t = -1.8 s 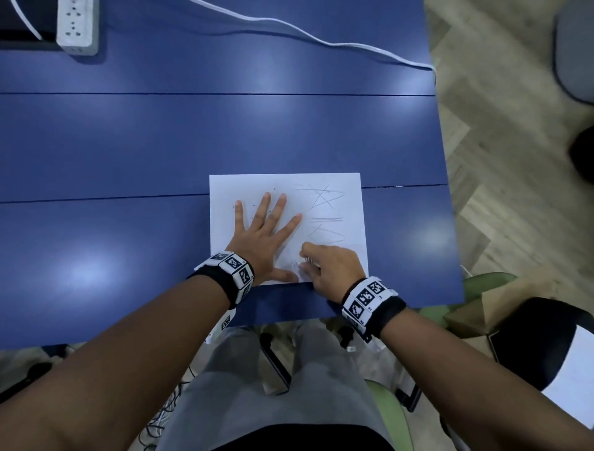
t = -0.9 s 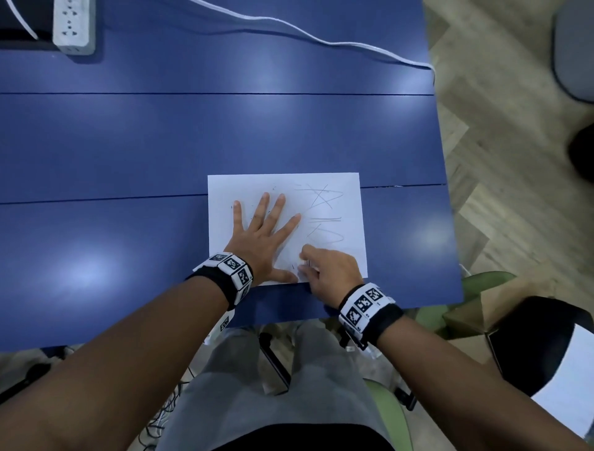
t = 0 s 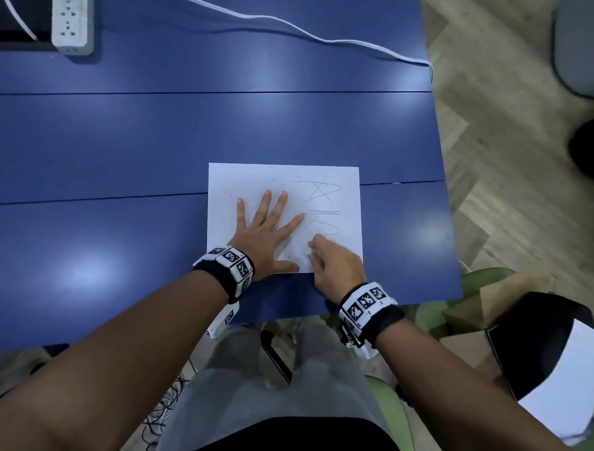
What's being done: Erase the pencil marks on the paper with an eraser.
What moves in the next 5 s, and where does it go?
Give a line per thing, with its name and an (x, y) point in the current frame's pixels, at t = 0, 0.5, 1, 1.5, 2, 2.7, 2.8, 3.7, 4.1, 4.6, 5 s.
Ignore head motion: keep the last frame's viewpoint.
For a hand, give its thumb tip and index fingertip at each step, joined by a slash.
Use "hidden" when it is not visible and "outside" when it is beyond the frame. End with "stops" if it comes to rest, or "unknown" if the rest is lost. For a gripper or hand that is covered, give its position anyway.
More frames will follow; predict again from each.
small white eraser with red sleeve: (313, 250) (314, 247) (311, 261) (323, 251) (314, 255) (326, 244) (328, 238) (316, 234) (322, 226) (302, 239) (307, 234)
left hand: (300, 267)/(300, 211) (301, 268)/(301, 210) (301, 268)/(301, 210) (300, 268)/(300, 210) (301, 268)/(301, 210) (301, 268)/(300, 209) (300, 268)/(300, 209) (302, 267)/(291, 203) stops
right hand: (311, 255)/(310, 248) (310, 252)/(311, 244) (310, 264)/(310, 257) (320, 256)/(321, 249) (312, 258)/(312, 250) (322, 246)/(323, 239) (325, 240)/(327, 234) (315, 237)/(315, 229) (319, 228)/(321, 222) (299, 242)/(299, 233) (306, 235)/(305, 226)

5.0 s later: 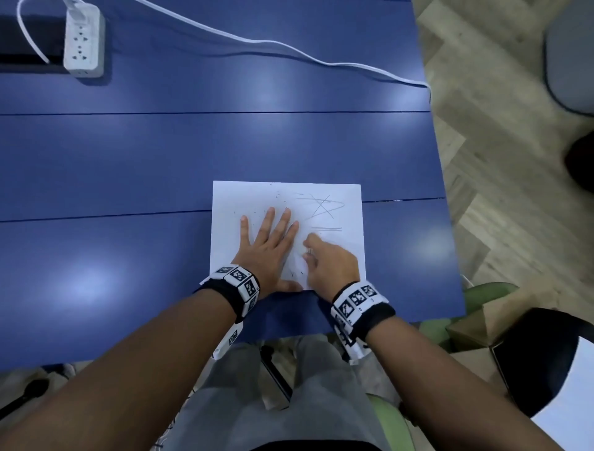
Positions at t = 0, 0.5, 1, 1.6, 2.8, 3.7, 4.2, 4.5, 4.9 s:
small white eraser with red sleeve: (309, 251) (322, 239) (299, 258) (318, 243) (336, 246) (341, 251) (335, 262) (334, 261) (352, 246)
left hand: (305, 285)/(292, 220) (304, 284)/(292, 220) (306, 285)/(292, 220) (304, 285)/(291, 220) (314, 277)/(302, 219) (326, 273)/(316, 215) stops
right hand: (309, 253)/(307, 244) (320, 241)/(322, 236) (299, 259)/(299, 251) (315, 245)/(316, 239) (334, 249)/(336, 245) (338, 253)/(342, 248) (332, 263)/(335, 258) (331, 261)/(333, 255) (347, 247)/(351, 242)

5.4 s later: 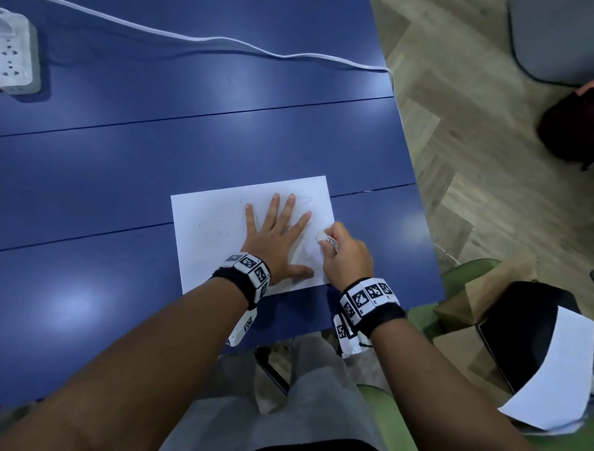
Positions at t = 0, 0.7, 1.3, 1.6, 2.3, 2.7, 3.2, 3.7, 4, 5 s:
white sheet of paper with pencil marks: (257, 240) (257, 240) (257, 240) (255, 241) (253, 244) (254, 244) (254, 244) (254, 244) (254, 244) (253, 254)
small white eraser with red sleeve: (329, 240) (318, 255) (319, 260) (320, 257) (336, 251) (327, 253) (321, 256) (340, 264) (340, 266) (321, 260)
left hand: (315, 267)/(306, 209) (317, 267)/(306, 209) (318, 266)/(305, 208) (317, 266)/(306, 209) (321, 273)/(323, 227) (323, 277)/(324, 225) (322, 275)/(322, 226) (322, 278)/(323, 225) (320, 282)/(322, 225) (302, 282)/(318, 221)
right hand: (324, 241)/(327, 235) (315, 257)/(318, 251) (315, 260)/(319, 259) (318, 260)/(320, 255) (331, 253)/(335, 247) (322, 258)/(326, 253) (318, 260)/(321, 255) (334, 265)/(338, 258) (336, 267)/(339, 261) (315, 260)/(320, 259)

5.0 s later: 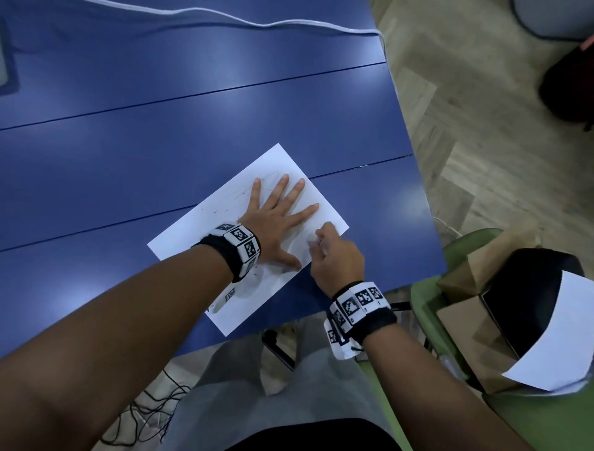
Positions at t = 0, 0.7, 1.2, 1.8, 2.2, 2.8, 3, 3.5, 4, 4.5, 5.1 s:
small white eraser with red sleeve: (319, 240) (325, 236) (324, 235) (323, 232) (336, 230) (338, 232) (339, 241) (337, 250) (312, 248) (302, 251) (306, 244)
left hand: (302, 264)/(314, 201) (300, 266)/(314, 200) (314, 251)/(322, 206) (317, 252)/(327, 206) (316, 254)/(326, 206) (316, 254)/(325, 204) (310, 262)/(307, 192) (283, 276)/(249, 217) (298, 261)/(264, 211) (303, 254)/(264, 206) (305, 253)/(264, 206)
right hand: (313, 240)/(319, 239) (321, 237)/(325, 234) (318, 236)/(324, 232) (318, 234)/(322, 227) (330, 229)/(336, 224) (333, 232)/(338, 226) (334, 242)/(340, 238) (332, 253)/(335, 245) (307, 249)/(312, 247) (300, 250)/(307, 250) (300, 244)/(307, 245)

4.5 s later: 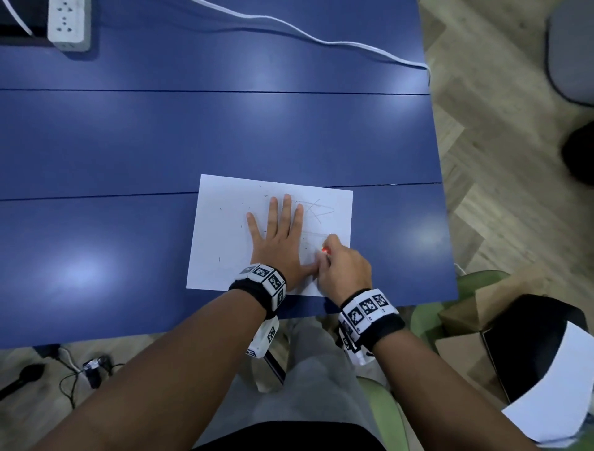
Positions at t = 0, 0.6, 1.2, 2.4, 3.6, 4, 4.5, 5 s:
small white eraser with red sleeve: (325, 252) (329, 246) (329, 238) (326, 231) (316, 235) (310, 234) (304, 234) (309, 225)
left hand: (324, 255)/(295, 204) (326, 255)/(295, 204) (326, 254)/(296, 203) (327, 255)/(295, 202) (311, 251)/(274, 196) (311, 250)/(275, 195) (305, 241)/(275, 195) (308, 248)/(274, 195)
right hand: (322, 250)/(329, 252) (324, 245)/(330, 247) (323, 237)/(329, 240) (321, 231)/(326, 232) (312, 234)/(318, 236) (307, 234)/(313, 235) (300, 233)/(305, 235) (304, 226)/(309, 227)

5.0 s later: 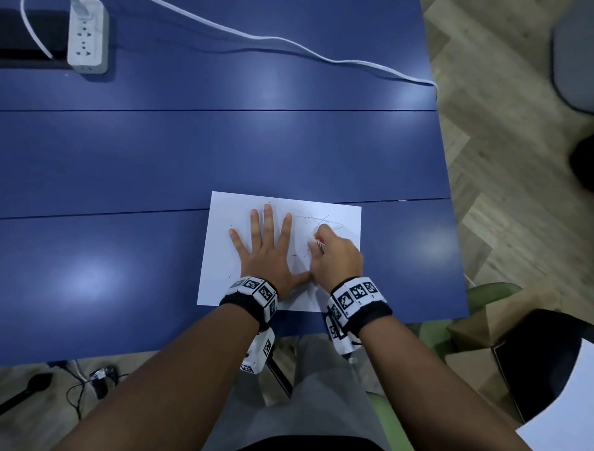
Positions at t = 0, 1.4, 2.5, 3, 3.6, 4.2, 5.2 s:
small white eraser with red sleeve: (318, 242) (341, 248) (341, 259) (340, 252) (344, 245) (340, 242) (315, 243)
left hand: (317, 264)/(283, 212) (317, 269)/(281, 213) (338, 271)/(309, 215) (339, 268)/(309, 215) (319, 269)/(280, 215) (295, 264)/(273, 222) (304, 263)/(301, 204)
right hand: (313, 242)/(318, 243) (339, 246)/(342, 249) (336, 258)/(341, 259) (336, 252)/(340, 253) (341, 245)/(346, 245) (336, 243)/(340, 243) (314, 240)/(321, 241)

